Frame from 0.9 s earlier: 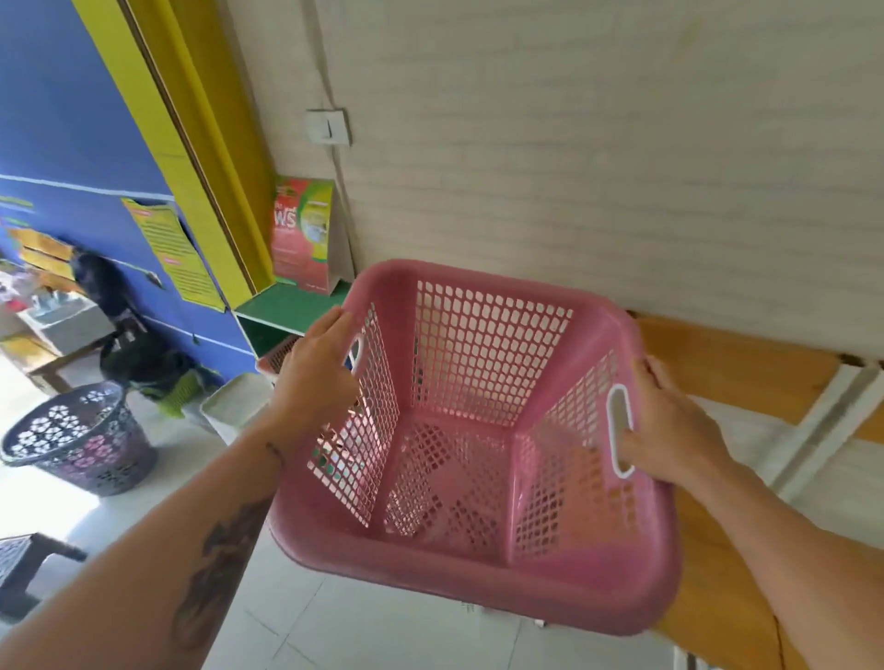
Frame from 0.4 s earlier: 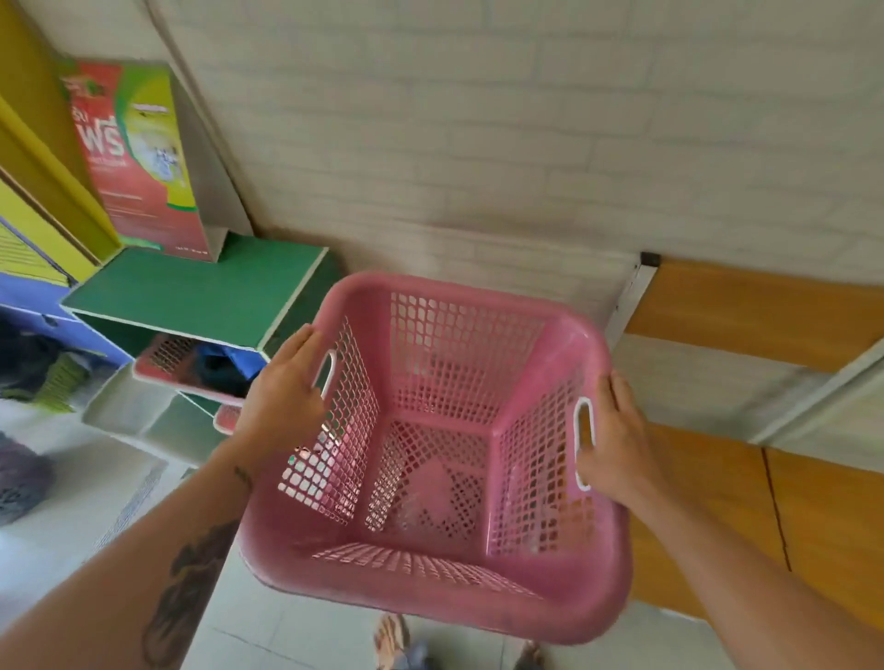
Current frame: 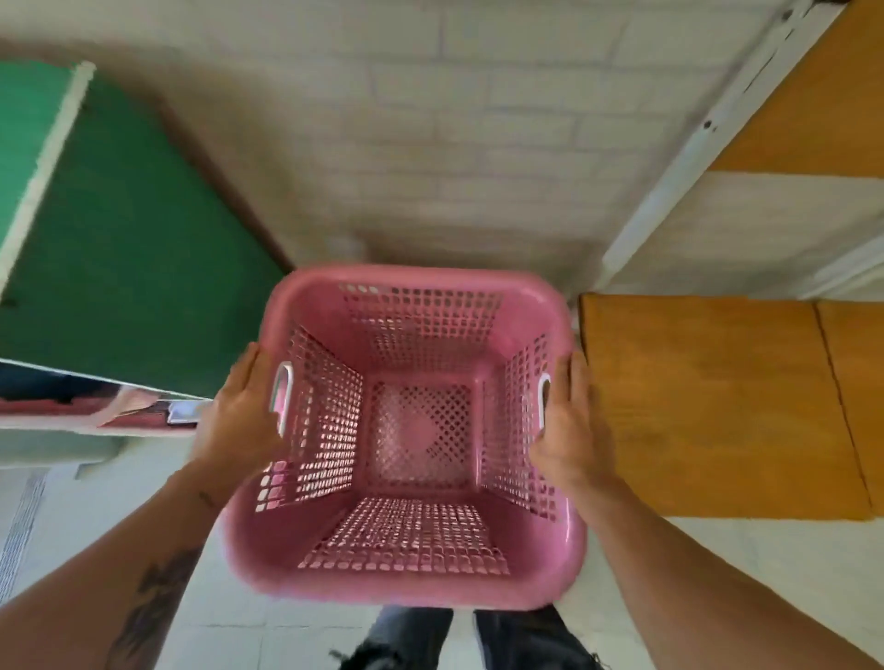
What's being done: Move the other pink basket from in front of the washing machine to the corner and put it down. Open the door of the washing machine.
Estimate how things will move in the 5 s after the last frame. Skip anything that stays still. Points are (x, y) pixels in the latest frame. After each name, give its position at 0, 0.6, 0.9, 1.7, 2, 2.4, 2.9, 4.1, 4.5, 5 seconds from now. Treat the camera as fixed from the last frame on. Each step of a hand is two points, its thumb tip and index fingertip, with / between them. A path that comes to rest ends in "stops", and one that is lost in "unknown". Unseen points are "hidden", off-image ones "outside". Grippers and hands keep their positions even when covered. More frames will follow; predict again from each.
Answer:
pink plastic laundry basket: (412, 435) (414, 438) (425, 503) hidden hidden hidden hidden hidden hidden hidden
left hand: (268, 426)/(276, 347) (295, 402)/(315, 374) (469, 349)/(501, 303) unknown
right hand: (540, 444)/(566, 354) (551, 429)/(578, 373) (798, 519)/(823, 435) unknown

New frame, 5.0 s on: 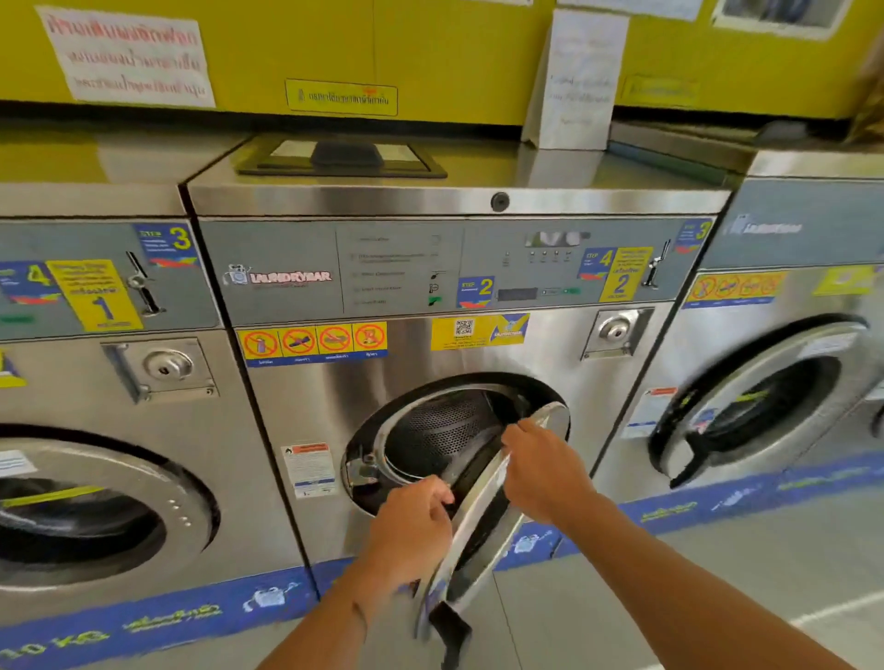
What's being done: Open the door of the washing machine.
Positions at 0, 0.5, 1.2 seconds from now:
round washing machine door: (490, 515) (601, 561) (684, 531)
left hand: (438, 505)/(455, 506) (608, 468)/(652, 443) (695, 490)/(713, 428)
right hand: (513, 467)/(505, 447) (663, 579)/(672, 504) (769, 541)/(760, 471)

